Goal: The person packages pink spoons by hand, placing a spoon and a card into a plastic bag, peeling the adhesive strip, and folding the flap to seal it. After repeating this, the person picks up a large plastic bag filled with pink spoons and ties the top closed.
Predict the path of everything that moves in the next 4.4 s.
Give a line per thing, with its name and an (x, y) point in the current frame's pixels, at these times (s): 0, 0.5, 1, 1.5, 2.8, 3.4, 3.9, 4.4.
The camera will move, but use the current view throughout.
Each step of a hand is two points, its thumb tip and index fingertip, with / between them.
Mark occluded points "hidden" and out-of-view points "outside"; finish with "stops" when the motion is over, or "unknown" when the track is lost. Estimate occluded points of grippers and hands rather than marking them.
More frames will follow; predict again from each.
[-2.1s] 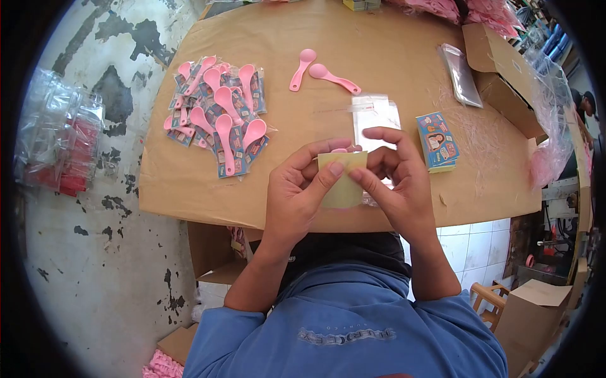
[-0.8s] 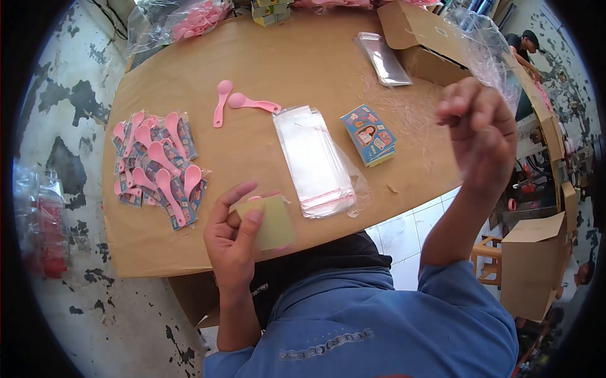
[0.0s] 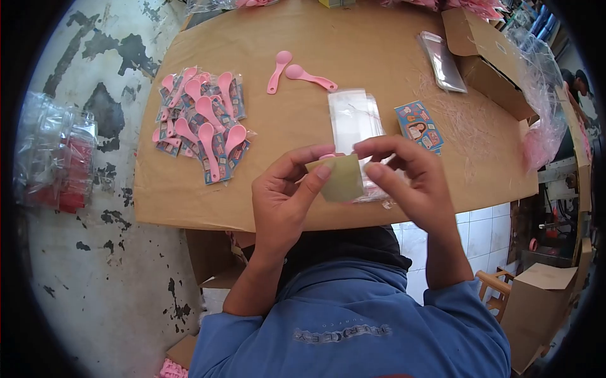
bagged pink spoon with card: (339, 178) (338, 189) (334, 203) (327, 178) (198, 109) stops
clear plastic bag: hidden hidden hidden (346, 143) (359, 120) (329, 132) (334, 133) (323, 160)
left hand: (326, 169)/(326, 147) (313, 176)/(313, 162) (298, 191)/(302, 184) (317, 187)/(306, 144) (224, 132)/(223, 100) (332, 169)/(331, 156) (333, 167)/(334, 163) (318, 166)/(320, 150)
right hand: (369, 168)/(363, 153) (360, 161)/(352, 156) (357, 169)/(352, 172) (344, 160)/(349, 126) (380, 149)/(382, 144) (357, 165)/(361, 162) (371, 160)/(374, 149) (427, 131)/(442, 130)

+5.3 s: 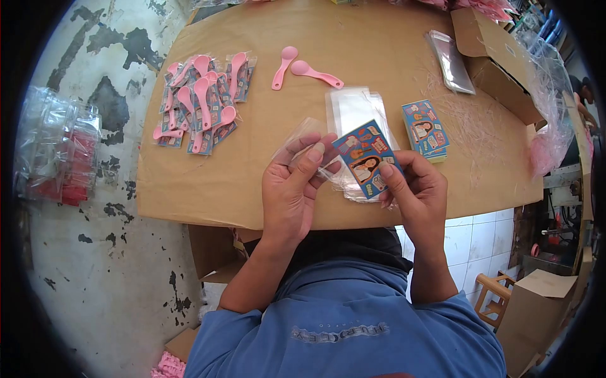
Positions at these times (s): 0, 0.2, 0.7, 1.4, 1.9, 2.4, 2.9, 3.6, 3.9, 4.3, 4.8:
clear plastic bag: (305, 151) (317, 157) (318, 146) (313, 182) (257, 174) (231, 179) (215, 165) (296, 166) (296, 165) (334, 197) (333, 182)
blue printed card: (367, 158) (353, 180) (324, 152) (303, 177) (248, 169) (216, 182) (204, 171) (285, 164) (288, 154) (311, 178) (332, 193)
pink plastic spoon: (315, 74) (315, 74) (315, 74) (315, 74) (315, 74) (304, 70) (300, 172) (280, 154) (282, 147) (318, 168) (333, 186)
left hand: (312, 151)/(315, 135) (326, 152)/(329, 136) (334, 161)/(338, 143) (289, 158)/(277, 109) (230, 144)/(242, 126) (189, 163)/(204, 138) (173, 160)/(189, 134) (262, 138)/(284, 118) (267, 124)/(297, 108) (283, 139)/(316, 123) (337, 167)/(343, 148)
right hand: (384, 167)/(378, 162) (371, 185)/(368, 177) (358, 164)/(361, 151) (327, 184)/(337, 184) (320, 186)/(320, 181) (320, 70)/(319, 68) (328, 186)/(324, 175) (324, 176)/(331, 151) (367, 171)/(356, 151) (330, 187)/(311, 167) (349, 171)/(350, 142)

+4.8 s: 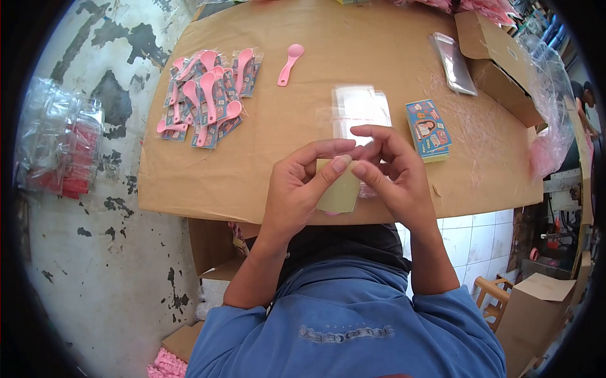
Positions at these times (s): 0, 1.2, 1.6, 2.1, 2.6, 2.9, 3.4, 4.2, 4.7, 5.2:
clear plastic bag: (338, 176) (347, 186) (347, 189) (343, 187) (336, 177) (348, 179) (347, 188) (318, 162) (196, 81) (196, 81)
blue printed card: (338, 186) (346, 200) (347, 200) (343, 193) (336, 183) (348, 182) (349, 190) (318, 162) (196, 84) (196, 84)
pink plastic spoon: (338, 180) (350, 190) (346, 189) (343, 187) (336, 178) (349, 176) (349, 183) (317, 158) (196, 80) (196, 80)
left hand: (343, 160)/(348, 142) (360, 177)/(337, 126) (359, 183)/(346, 132) (347, 172)/(338, 139) (331, 162)/(335, 148) (336, 161)/(340, 148) (316, 172)/(316, 165) (292, 163)/(285, 130) (212, 133)/(202, 111) (316, 152)/(332, 174)
right hand: (355, 165)/(355, 136) (379, 144)/(382, 126) (371, 143)/(372, 130) (455, 120)/(461, 116) (353, 159)/(351, 156) (375, 155)/(367, 151) (379, 171)/(373, 175) (369, 175)/(378, 166) (371, 168)/(380, 152) (372, 163)/(372, 154)

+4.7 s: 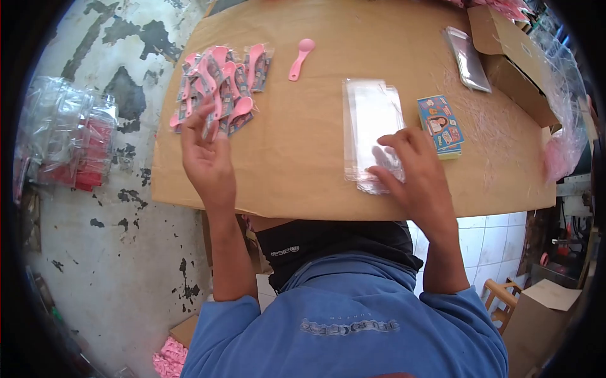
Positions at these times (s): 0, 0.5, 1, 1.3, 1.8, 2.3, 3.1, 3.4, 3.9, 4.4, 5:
clear plastic bag: (371, 130) (360, 126) (341, 142) (324, 146) (315, 136) (323, 130) (345, 138) (331, 131) (334, 163) (297, 160) (274, 177)
blue printed card: (439, 122) (439, 122) (439, 122) (440, 124) (449, 115) (373, 148) (356, 143) (336, 136) (332, 162) (292, 158) (257, 169)
left hand: (222, 128)/(211, 107) (323, 147)/(340, 169) (342, 150)/(353, 166) (308, 138)/(322, 136) (306, 134)/(315, 125) (317, 128)/(320, 108) (340, 141)/(343, 120) (347, 148)/(346, 123) (314, 137)/(297, 90) (284, 132)/(296, 117) (247, 148)/(261, 134)
right hand: (380, 165)/(389, 148) (380, 159)/(381, 150) (374, 186)/(372, 172) (450, 124)/(466, 124) (466, 117)/(467, 120) (392, 157)/(384, 155) (389, 156)/(390, 147) (366, 142)/(365, 132) (354, 174)/(361, 168) (348, 191)/(344, 175) (445, 21)/(450, 11)

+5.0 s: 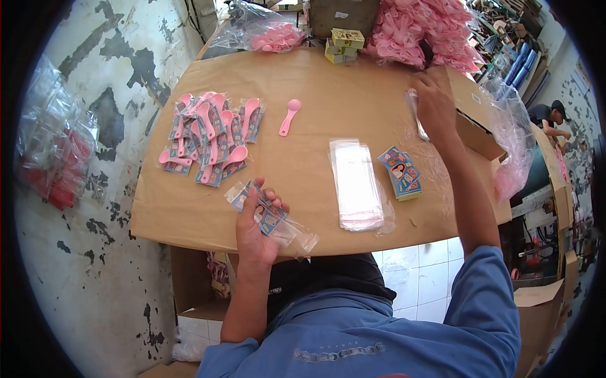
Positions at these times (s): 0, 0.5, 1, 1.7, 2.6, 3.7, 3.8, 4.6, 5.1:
clear plastic bag: (271, 217) (276, 216) (280, 224) (299, 198) (313, 205) (348, 207) (338, 213) (338, 223) (341, 223)
blue printed card: (259, 209) (266, 208) (273, 211) (294, 192) (309, 198) (353, 213) (343, 219) (340, 233) (343, 233)
pink plastic spoon: (290, 116) (290, 117) (344, 111) (327, 223) (301, 196) (349, 207) (338, 214) (339, 222) (339, 227)
left hand: (251, 190)/(262, 179) (257, 189)/(268, 180) (262, 195)/(274, 185) (271, 177)/(284, 163) (301, 188)/(310, 171) (318, 190)/(324, 171) (335, 199)/(332, 176) (342, 222)/(333, 184) (346, 218)/(330, 181)
right hand: (410, 89)/(415, 80) (284, 130)/(288, 123) (358, 132)/(357, 111) (355, 238)/(345, 228) (332, 225)/(340, 203) (357, 206)/(359, 179) (349, 211)/(355, 176) (352, 187)/(354, 178) (358, 189)/(359, 179)

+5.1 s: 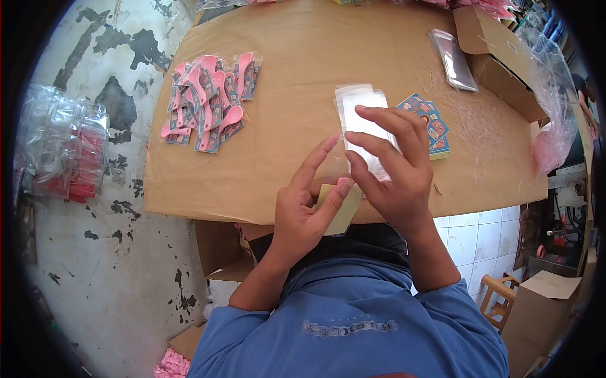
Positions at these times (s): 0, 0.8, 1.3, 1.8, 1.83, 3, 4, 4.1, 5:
clear plastic bag: (339, 195) (320, 182) (342, 182) (338, 195) (337, 195) (193, 101) hidden hidden hidden
blue printed card: (339, 208) (322, 192) (343, 187) (345, 198) (344, 198) (194, 104) hidden hidden hidden
pink plastic spoon: (341, 197) (341, 185) (341, 178) (340, 189) (339, 189) (191, 97) hidden hidden hidden
pile of bagged pink spoons: (208, 101) (208, 101) (208, 101) (208, 101) (208, 101) (208, 101) (169, 183) (164, 194) (222, 238)
left hand: (347, 186)/(328, 140) (320, 166)/(322, 152) (317, 165)/(318, 148) (307, 180)/(316, 176) (307, 181)/(316, 177) (177, 115)/(176, 100) (187, 182)/(178, 149) (180, 197)/(169, 165) (171, 227)/(174, 223)
right hand: (361, 150)/(358, 139) (397, 151)/(385, 142) (359, 157)/(351, 148) (365, 170)/(355, 174) (366, 171)/(356, 175) (375, 181)/(379, 170) (362, 200)/(361, 197) (363, 201)/(362, 198) (371, 216)/(371, 211)

